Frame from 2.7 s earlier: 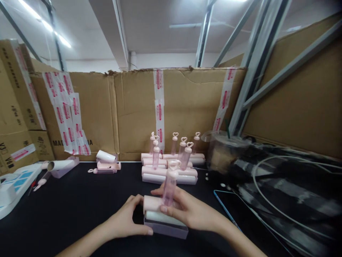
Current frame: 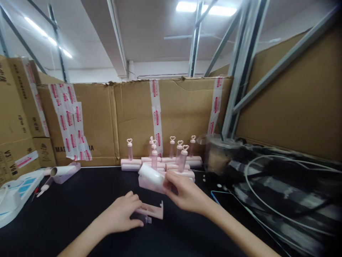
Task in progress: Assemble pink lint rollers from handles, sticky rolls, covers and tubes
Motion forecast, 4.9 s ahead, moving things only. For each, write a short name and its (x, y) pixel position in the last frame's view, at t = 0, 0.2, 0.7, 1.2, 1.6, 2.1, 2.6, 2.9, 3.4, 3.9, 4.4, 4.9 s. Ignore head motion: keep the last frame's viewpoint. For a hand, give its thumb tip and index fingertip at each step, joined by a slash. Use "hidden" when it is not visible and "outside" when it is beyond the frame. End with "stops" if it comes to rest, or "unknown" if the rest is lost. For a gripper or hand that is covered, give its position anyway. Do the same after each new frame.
white sticky roll: (152, 176) (163, 191) (169, 187) (169, 187) (169, 187) (169, 187) (169, 187) (162, 187) (147, 197) (131, 199) (135, 223) (133, 221)
pink roller frame: (150, 210) (163, 216) (160, 211) (165, 201) (162, 204) (162, 206) (158, 207) (150, 222) (156, 226) stops
translucent handle tube with heart loop: (142, 218) (155, 226) (155, 237) (145, 199) (144, 206) (148, 207) (144, 206) (136, 220) (126, 239) stops
translucent purple roller cover: (151, 186) (165, 201) (168, 194) stops
left hand: (141, 223)/(144, 212) (155, 231)/(156, 220) (151, 240)/(156, 235) (143, 200)/(145, 194) (148, 211)/(149, 200) (146, 214)/(150, 199) (146, 210)/(148, 203) (142, 218)/(138, 220) (144, 201)/(141, 181) (134, 187)/(133, 182) (145, 201)/(145, 197) (143, 201)/(142, 190)
right hand: (168, 189)/(167, 190) (181, 197)/(178, 198) (169, 241)/(163, 222) (166, 201)/(157, 184) (161, 205)/(156, 185) (160, 209)/(155, 197) (164, 198)/(157, 186) (162, 193)/(160, 179) (150, 190)/(144, 175) (164, 196)/(157, 196) (153, 189)/(148, 184) (151, 211)/(143, 193)

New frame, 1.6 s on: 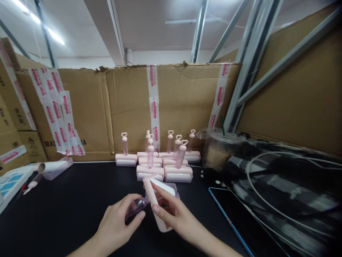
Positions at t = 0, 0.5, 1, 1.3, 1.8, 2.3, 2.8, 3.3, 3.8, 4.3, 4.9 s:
white sticky roll: (165, 188) (165, 188) (165, 188) (157, 186) (137, 201) (117, 204) (122, 231) (120, 228) (112, 205) (124, 190) (132, 203)
pink roller frame: (156, 205) (155, 209) (151, 209) (141, 224) (148, 231) stops
translucent handle tube with heart loop: (135, 208) (139, 210) (135, 209) (125, 223) outside stops
round pink end cap: hidden hidden hidden hidden hidden hidden (139, 190) (135, 196) (118, 176) (109, 185) (113, 209)
round pink end cap: hidden hidden hidden hidden hidden hidden hidden hidden hidden (159, 180) (152, 194)
left hand: (140, 211)/(142, 198) (138, 214)/(143, 198) (138, 210)/(141, 202) (133, 219)/(130, 220) (135, 202)/(134, 178) (124, 186)/(125, 180) (136, 202)/(137, 196) (134, 202)/(134, 188) (117, 178)/(121, 175) (120, 180)/(118, 172) (129, 207)/(121, 195)
right hand: (154, 206)/(151, 182) (153, 211)/(148, 196) (158, 198)/(152, 183) (156, 190)/(155, 176) (141, 191)/(136, 173) (159, 193)/(152, 193) (146, 188)/(141, 183) (143, 213)/(134, 194) (168, 197)/(162, 195) (158, 176)/(154, 173) (151, 217)/(150, 177)

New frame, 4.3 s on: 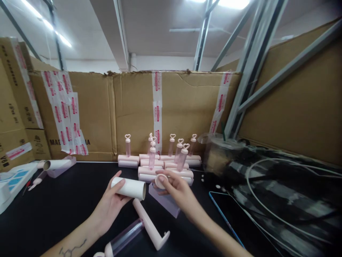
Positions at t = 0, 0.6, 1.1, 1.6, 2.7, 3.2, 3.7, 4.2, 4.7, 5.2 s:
white sticky roll: (129, 188) (141, 199) (148, 201) (143, 192) (144, 191) (145, 189) (162, 185) (147, 193) (141, 198) (139, 196)
pink roller frame: (149, 224) (149, 224) (149, 224) (149, 224) (149, 224) (149, 224) (144, 214) (142, 208) (140, 214) (138, 212)
translucent handle tube with heart loop: (126, 238) (126, 238) (126, 238) (126, 238) (126, 238) (126, 238) (122, 236) (135, 235) (132, 238) (133, 235)
round pink end cap: (113, 184) (118, 207) (126, 217) (117, 197) (122, 196) hidden hidden hidden hidden hidden
round pink end cap: (161, 181) (155, 193) (160, 188) (160, 191) (160, 191) hidden hidden hidden hidden hidden
left hand: (124, 180)/(122, 172) (132, 206)/(126, 194) (137, 217)/(134, 201) (128, 198)/(123, 183) (130, 192)/(132, 184) (128, 183)/(131, 173) (142, 215)/(139, 188) (142, 213)/(136, 181) (133, 191)/(134, 188) (131, 188)/(135, 190)
right hand: (160, 177)/(156, 174) (154, 214)/(152, 177) (156, 210)/(156, 177) (158, 204)/(160, 175) (152, 211)/(162, 178) (153, 209)/(148, 180) (164, 180)/(161, 175) (154, 191)/(150, 181) (151, 209)/(148, 178) (153, 189)/(152, 203)

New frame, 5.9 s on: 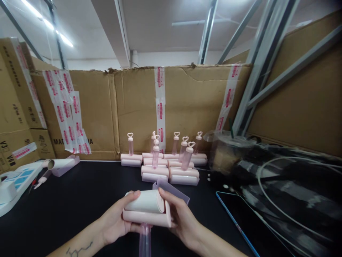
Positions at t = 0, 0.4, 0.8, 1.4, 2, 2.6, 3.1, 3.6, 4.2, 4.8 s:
white sticky roll: (144, 201) (145, 202) (142, 201) (175, 188) (151, 207) (150, 216) (127, 198) (127, 172) (130, 172) (130, 172)
pink roller frame: (146, 218) (148, 218) (142, 216) (176, 177) (152, 193) (152, 205) (127, 190) (127, 166) (130, 166) (130, 166)
translucent handle tube with heart loop: (145, 241) (147, 243) (140, 242) (171, 156) (164, 172) (154, 184) (128, 176) (128, 154) (131, 154) (131, 154)
translucent purple roller cover: (175, 193) (175, 193) (175, 193) (175, 193) (156, 221) (152, 224) (127, 202) (127, 175) (130, 176) (130, 176)
left hand: (139, 190)/(148, 198) (139, 190)/(148, 199) (137, 191)/(138, 190) (138, 192)/(141, 186) (139, 222)/(144, 195) (133, 226)/(138, 202) (113, 200)/(119, 183) (118, 173)/(117, 162) (119, 178)/(119, 165) (152, 232)/(161, 214)

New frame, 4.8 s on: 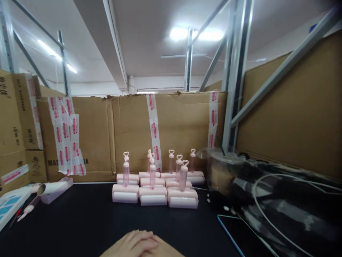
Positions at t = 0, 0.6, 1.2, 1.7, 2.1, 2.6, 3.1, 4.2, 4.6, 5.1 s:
pink lint roller with heart handle: (183, 196) (183, 196) (183, 196) (183, 196) (183, 196) (180, 195) (175, 227) (149, 232) (134, 230) (134, 225)
translucent purple roller cover: (183, 204) (183, 204) (183, 204) (183, 204) (183, 204) (178, 203) (173, 238) (134, 208) stops
translucent handle tube with heart loop: (183, 178) (183, 178) (183, 178) (183, 178) (183, 178) (181, 177) (177, 203) (148, 239) outside outside
left hand: outside/(157, 247) outside/(155, 242) outside/(153, 238) outside/(150, 237) outside/(149, 239) unknown
right hand: outside/(130, 255) outside outside unknown

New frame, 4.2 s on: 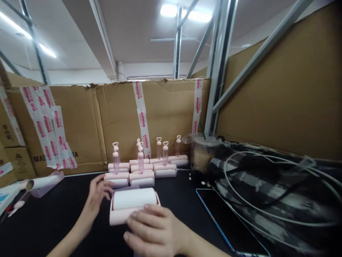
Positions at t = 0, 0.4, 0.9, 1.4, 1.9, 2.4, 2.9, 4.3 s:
pink lint roller with heart handle: (135, 208) (124, 208) (124, 205) (128, 208) (125, 203) (124, 212) (127, 218) (114, 223)
translucent handle tube with heart loop: (136, 214) (121, 231) (121, 241) (121, 250) (134, 233) (137, 232) (151, 234) (151, 234)
slim metal tool with clear handle: hidden hidden hidden hidden (169, 167) (165, 191) (165, 210) (173, 214)
left hand: (101, 185)/(105, 175) (117, 197)/(123, 195) (100, 189)/(125, 193) (117, 196)/(127, 196) (114, 195)/(123, 189) (121, 200)/(127, 192) (124, 207)/(130, 195) (115, 192)/(119, 196)
right hand: (136, 242)/(128, 240) (145, 215)/(133, 201) (175, 172)/(175, 168) (176, 166)/(176, 162) (168, 164)/(168, 163) (162, 192)/(163, 189) (158, 211)/(157, 208) (156, 215)/(155, 219)

